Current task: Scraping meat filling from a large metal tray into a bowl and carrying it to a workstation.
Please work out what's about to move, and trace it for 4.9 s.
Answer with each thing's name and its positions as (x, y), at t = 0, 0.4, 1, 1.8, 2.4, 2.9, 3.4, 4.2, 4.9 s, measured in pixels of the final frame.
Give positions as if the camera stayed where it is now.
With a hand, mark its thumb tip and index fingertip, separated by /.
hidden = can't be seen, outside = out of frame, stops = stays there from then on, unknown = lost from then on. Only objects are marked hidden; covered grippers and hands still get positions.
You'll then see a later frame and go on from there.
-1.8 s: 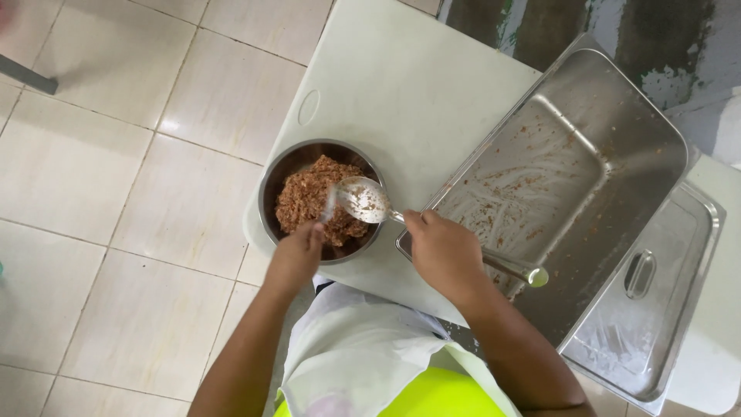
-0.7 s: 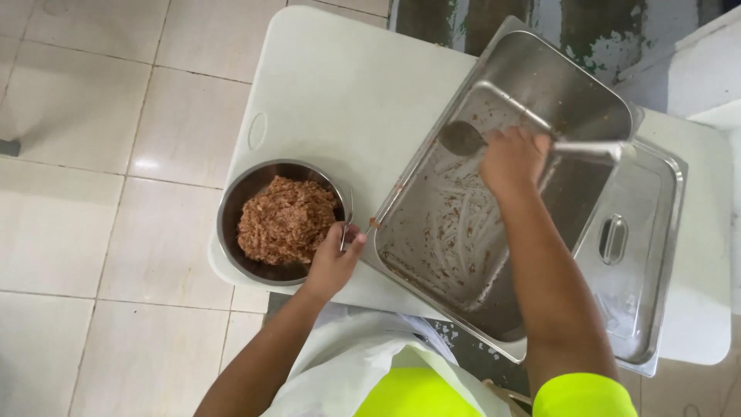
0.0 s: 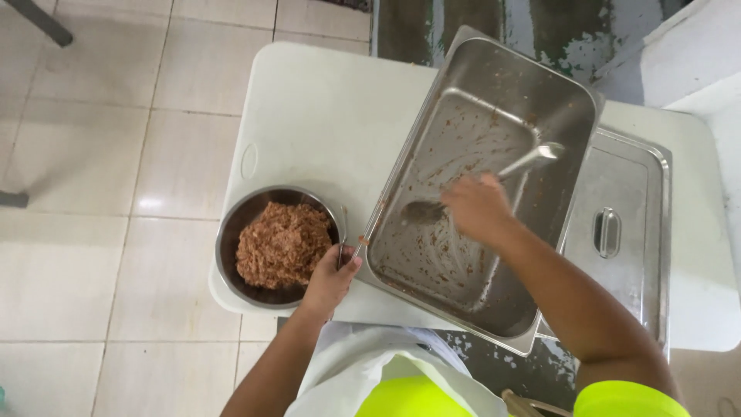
large metal serving spoon: (486, 183) (477, 206) (547, 228) (482, 196) (471, 205) (474, 239) (355, 230) (331, 258) (334, 255)
metal fork: (342, 248) (338, 250) (339, 255) (347, 249) (348, 250) (354, 255) (235, 297) (269, 253) (273, 255)
left hand: (359, 258)/(356, 261) (354, 258)/(353, 260) (353, 256)/(351, 270) (355, 258)/(359, 273) (357, 258)/(362, 271) (356, 260)/(357, 274) (238, 306)/(256, 311) (265, 260)/(275, 281) (267, 265)/(271, 282)
right hand: (456, 205)/(452, 205) (453, 211)/(450, 209) (513, 241)/(517, 247) (445, 199)/(446, 204) (443, 217)/(438, 214) (436, 255)/(436, 252) (359, 240)/(353, 228) (336, 269)/(337, 261) (334, 263)/(337, 257)

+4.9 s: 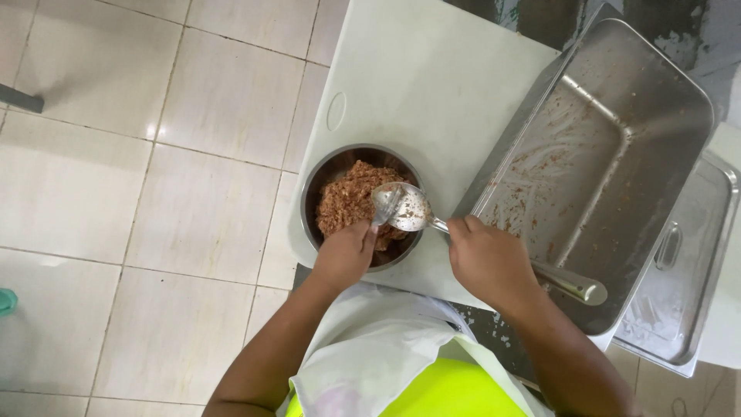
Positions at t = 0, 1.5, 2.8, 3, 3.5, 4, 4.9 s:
large metal serving spoon: (457, 233) (439, 222) (527, 216) (520, 217) (513, 221) stops
metal fork: (379, 220) (309, 214) (394, 268) (381, 272) (360, 283) (379, 316) (403, 309)
steel tray lid with handle: (669, 248) (669, 248) (669, 248) (669, 248) (669, 248) (660, 239) outside
left hand: (375, 230)/(369, 247) (318, 219)/(309, 232) (404, 273)/(400, 275) (390, 278)/(390, 283) (371, 297)/(369, 298) (393, 328)/(387, 330) (416, 322)/(411, 326)
right hand: (457, 241)/(455, 234) (425, 236)/(424, 225) (541, 235)/(548, 202) (532, 236)/(534, 205) (720, 218)/(709, 219) (652, 240)/(669, 241) outside

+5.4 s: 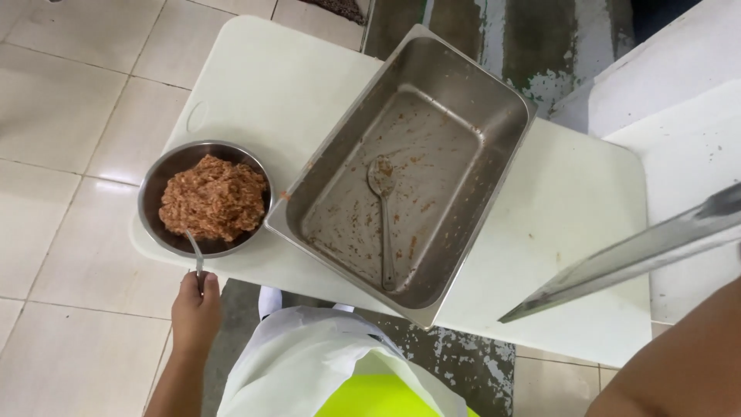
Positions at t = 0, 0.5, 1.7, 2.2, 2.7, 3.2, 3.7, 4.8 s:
metal fork: (199, 268) (160, 275) (156, 288) (194, 265) (274, 229) (279, 221) (282, 219) (290, 219)
large deep steel tray: (402, 176) (402, 176) (402, 176) (402, 176) (419, 192) (419, 189) (423, 187) (425, 187)
steel tray lid with handle: hidden hidden (427, 119) (427, 128) (423, 135) (422, 132) (422, 134) (431, 111)
left hand: (210, 278)/(215, 287) (169, 284)/(179, 295) (165, 296)/(178, 307) (203, 275)/(210, 281) (283, 227)/(285, 238) (302, 215)/(289, 222) (311, 218)/(292, 223) (319, 224)/(303, 231)

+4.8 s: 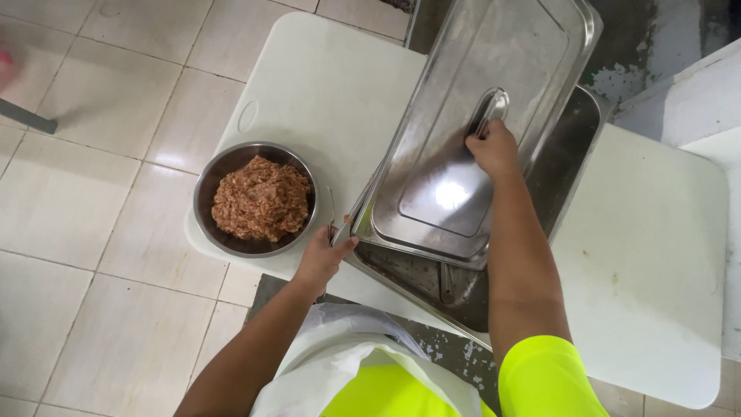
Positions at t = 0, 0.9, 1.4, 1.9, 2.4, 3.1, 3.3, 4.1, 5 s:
metal fork: (332, 227) (343, 227) (334, 224) (339, 223) (343, 229) (335, 243) (340, 241) (335, 235) (341, 245)
large deep steel tray: (472, 199) (479, 195) (474, 184) (472, 183) (463, 190) (480, 202) (482, 207) (474, 198) (481, 208)
steel tray lid with handle: (484, 118) (456, 103) (425, 106) (422, 116) stops
left hand: (361, 235)/(345, 240) (370, 238)/(355, 240) (360, 236)/(353, 237) (363, 231)/(350, 239) (376, 238)/(357, 247) (368, 255)/(354, 256) (369, 255)/(353, 253) (363, 249)/(353, 243) (368, 260)/(358, 259)
right hand: (473, 138)/(481, 137) (448, 124)/(458, 117) (446, 130)/(445, 123) (508, 146)/(510, 132) (546, 214)/(555, 214) (555, 216)/(560, 225) (555, 213)/(560, 221) (557, 209)/(562, 220) (562, 218)/(565, 219)

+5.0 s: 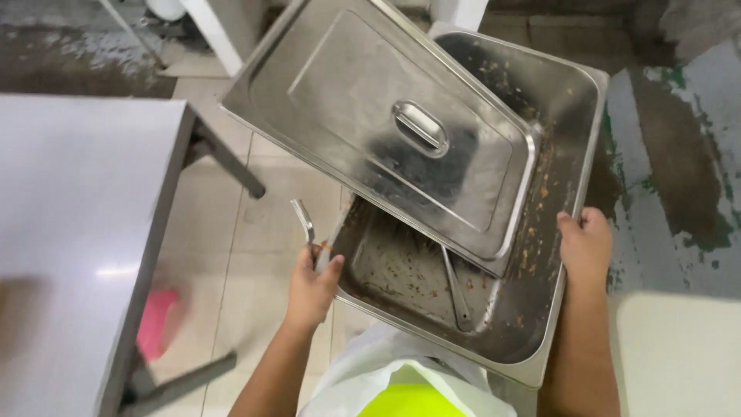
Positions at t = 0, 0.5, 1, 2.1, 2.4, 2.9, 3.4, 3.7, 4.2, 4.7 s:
metal fork: (310, 240) (312, 245) (318, 258) (315, 263) (313, 263) (258, 281) (235, 298) (309, 284) (498, 150) hidden
large deep steel tray: (465, 206) (452, 217) (451, 226) (449, 232) (447, 231) (451, 219) stops
left hand: (338, 256)/(329, 257) (343, 264)/(331, 263) (341, 263)/(335, 268) (336, 273)/(332, 274) (334, 272)/(331, 276) (268, 291)/(277, 298) (252, 309)/(255, 312) (316, 307)/(305, 305) (473, 172)/(477, 165) (534, 156)/(542, 150)
right hand: (564, 215)/(570, 218) (564, 221)/(569, 223) (564, 222)/(570, 228) (563, 226)/(573, 224) (563, 224)/(573, 222) (610, 127)/(612, 139) (603, 45)/(608, 68) (614, 42)/(621, 57) (578, 86)/(575, 99) (572, 103)/(569, 92)

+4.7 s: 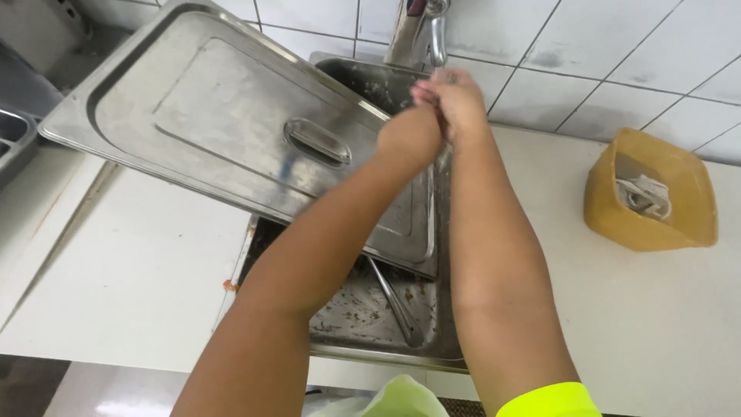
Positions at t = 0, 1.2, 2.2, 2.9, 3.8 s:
metal fork: hidden (433, 90) (414, 103) (439, 69) (337, 114)
left hand: (425, 135)/(431, 131) (432, 81)/(428, 101) (399, 111)/(402, 119) (429, 80)/(427, 89) (296, 140)/(321, 122)
right hand: (443, 80)/(438, 73) (444, 57)/(443, 68) (411, 73)/(423, 80) (512, 44)/(501, 46) unknown

